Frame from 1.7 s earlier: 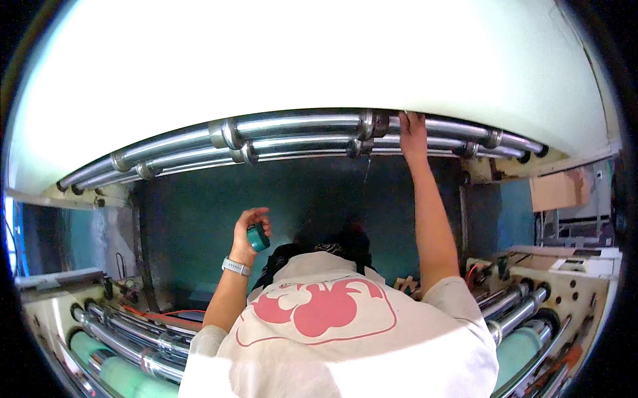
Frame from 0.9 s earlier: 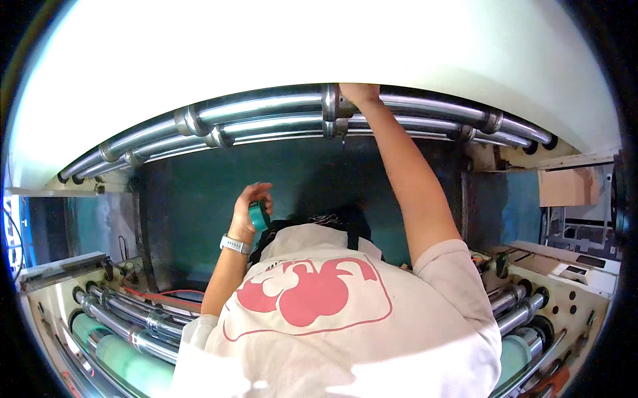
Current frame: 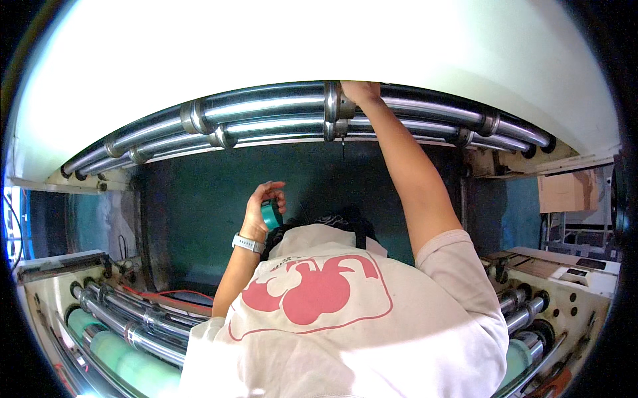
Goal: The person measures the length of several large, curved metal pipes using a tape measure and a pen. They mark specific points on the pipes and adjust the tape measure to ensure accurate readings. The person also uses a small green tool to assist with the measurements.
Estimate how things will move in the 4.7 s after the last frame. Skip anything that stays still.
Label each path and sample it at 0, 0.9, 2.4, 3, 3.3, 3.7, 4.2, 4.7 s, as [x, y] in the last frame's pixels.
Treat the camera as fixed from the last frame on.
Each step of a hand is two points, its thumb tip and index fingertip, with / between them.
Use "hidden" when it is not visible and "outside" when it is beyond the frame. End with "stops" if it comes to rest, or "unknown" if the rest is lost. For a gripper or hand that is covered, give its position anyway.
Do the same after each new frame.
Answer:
green tape measure: [272, 214] [276, 207] [187, 143] [186, 143] [192, 143] [191, 143] [192, 143] [186, 143]
left hand: [269, 183]/[282, 186] [294, 190]/[290, 159] [200, 123]/[202, 120] [199, 120]/[200, 118] [200, 119]/[202, 118] [198, 119]/[201, 117] [199, 116]/[201, 112] [201, 115]/[201, 115]
right hand: [339, 69]/[347, 58] [284, 209]/[283, 202] [355, 106]/[356, 108] [357, 106]/[358, 108] [360, 107]/[361, 108] [362, 108]/[364, 108] [360, 108]/[363, 110] [357, 112]/[360, 112]

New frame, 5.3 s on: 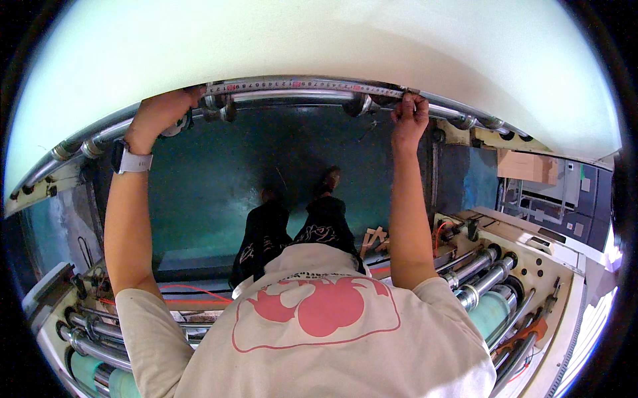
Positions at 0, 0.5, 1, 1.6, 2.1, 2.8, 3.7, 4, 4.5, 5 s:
green tape measure: [176, 124] [187, 123] [189, 121] [190, 121] [177, 124] [174, 126] [175, 124] [173, 125] [185, 122] [193, 117]
left hand: [201, 87]/[195, 87] [208, 85]/[206, 79] [204, 81]/[205, 76] [204, 76]/[205, 70] [199, 92]/[196, 85] [191, 92]/[189, 99] [194, 89]/[187, 97] [196, 95]/[194, 87] [211, 80]/[205, 77] [205, 82]/[205, 82]
right hand: [407, 96]/[406, 99] [412, 97]/[414, 98] [414, 96]/[414, 99] [415, 96]/[416, 99] [399, 104]/[394, 108] [396, 100]/[380, 101] [402, 93]/[403, 99] [403, 95]/[404, 98] [410, 96]/[412, 99] [414, 95]/[415, 98]

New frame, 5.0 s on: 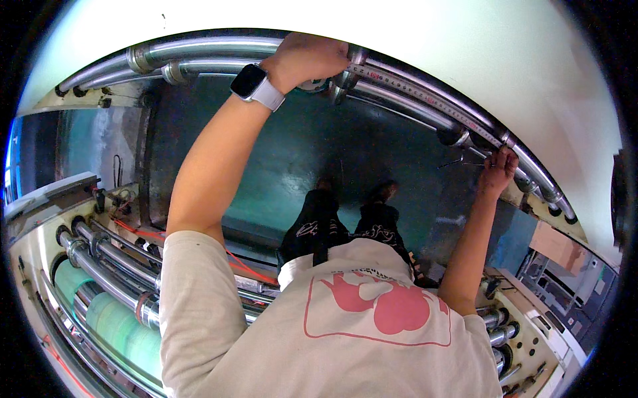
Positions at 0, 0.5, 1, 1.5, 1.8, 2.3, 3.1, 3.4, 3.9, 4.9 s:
green tape measure: [314, 85] [312, 82] [308, 79] [308, 80] [310, 81] [309, 81] [296, 80] [288, 143] [285, 186] [283, 103]
white marking pen: hidden hidden hidden hidden hidden hidden hidden [412, 237] [500, 162] [499, 149]
left hand: [341, 57]/[338, 56] [340, 57]/[337, 57] [344, 53]/[334, 55] [345, 53]/[334, 56] [347, 54]/[334, 56] [343, 59]/[332, 62] [333, 57]/[329, 58] [304, 133]/[303, 131] [293, 179]/[293, 177] [318, 88]/[316, 81]
right hand: [505, 148]/[504, 151] [505, 148]/[504, 152] [506, 148]/[506, 150] [508, 147]/[507, 151] [508, 147]/[507, 151] [508, 147]/[507, 151] [499, 148]/[500, 150] [416, 209]/[414, 211] [490, 163]/[486, 167] [496, 139]/[496, 145]

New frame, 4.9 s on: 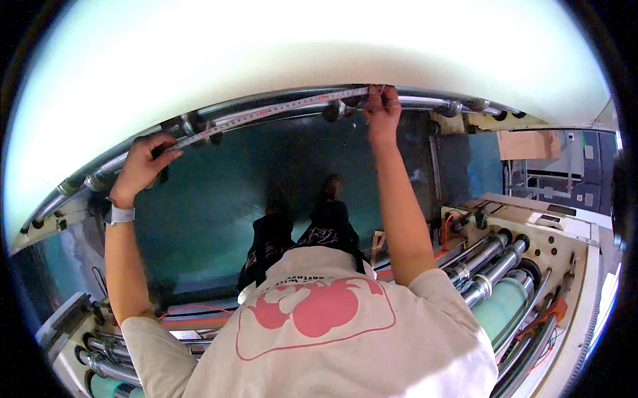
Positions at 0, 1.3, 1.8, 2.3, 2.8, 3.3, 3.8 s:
green tape measure: [158, 176] [162, 150] stops
white marking pen: [382, 96] [399, 89] stops
left hand: [176, 149]/[174, 144] [183, 113]/[173, 115] [187, 115]/[176, 109] [185, 116]/[173, 120] stops
right hand: [373, 89]/[376, 94] [388, 88]/[392, 96] [388, 89]/[393, 97] [387, 91]/[394, 100] [388, 92]/[391, 95] stops

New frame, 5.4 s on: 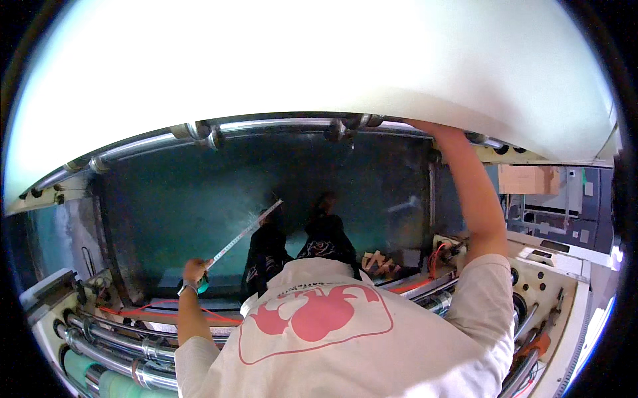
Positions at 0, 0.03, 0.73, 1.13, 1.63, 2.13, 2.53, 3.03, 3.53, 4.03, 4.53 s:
green tape measure: [201, 284] [203, 283] [191, 275] [197, 296] [195, 271] [216, 296] [266, 291] [307, 295] [326, 270] [319, 259] [306, 268]
metal hex key: [350, 152] [350, 152] [350, 152] [350, 152] [350, 152] [353, 150] [343, 161] [253, 217] [259, 309] [233, 275] [208, 237]
white marking pen: hidden hidden [363, 124] [362, 122] [361, 120] [377, 142] [357, 143] [256, 197] [247, 302] [272, 302] hidden
left hand: [212, 262]/[205, 269] [213, 260]/[206, 268] [202, 254]/[197, 262] [204, 273]/[199, 280] [206, 249]/[199, 257] [226, 271]/[222, 280] [265, 269]/[263, 278] [293, 287]/[297, 289] [310, 267]/[315, 268] [308, 258]/[315, 257] [287, 269]/[295, 269]
right hand: [395, 107]/[402, 93] [395, 107]/[401, 95] [341, 119]/[334, 124] [344, 95]/[334, 95] [338, 111]/[329, 115] [356, 147]/[355, 142] [347, 148]/[347, 152] [263, 208]/[261, 208] [250, 304]/[255, 303] [274, 299]/[274, 301] [209, 236]/[213, 234]

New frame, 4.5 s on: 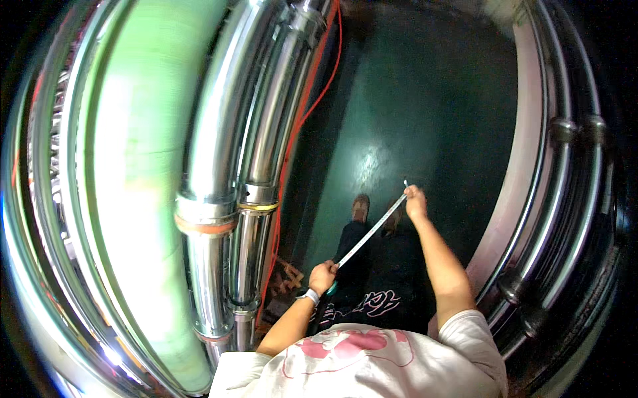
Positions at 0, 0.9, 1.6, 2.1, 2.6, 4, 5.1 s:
green tape measure: [330, 286] [296, 297] [316, 250] [340, 258] [354, 270] [307, 188] [289, 228]
metal hex key: [406, 184] [360, 147] [340, 64] [329, 63] [333, 60] [362, 65] hidden
white marking pen: hidden hidden hidden hidden hidden [353, 43] [370, 48]
left hand: [337, 265]/[333, 270] [297, 277]/[295, 280] [320, 217]/[316, 226] [339, 225]/[337, 234] [349, 243]/[350, 252] [296, 157]/[294, 169] [272, 201]/[272, 204]
right hand: [407, 189]/[406, 193] [359, 147]/[356, 151] [341, 64]/[339, 65] [334, 61]/[332, 63] [331, 61]/[333, 63] [349, 49]/[348, 49] [350, 28]/[349, 30]

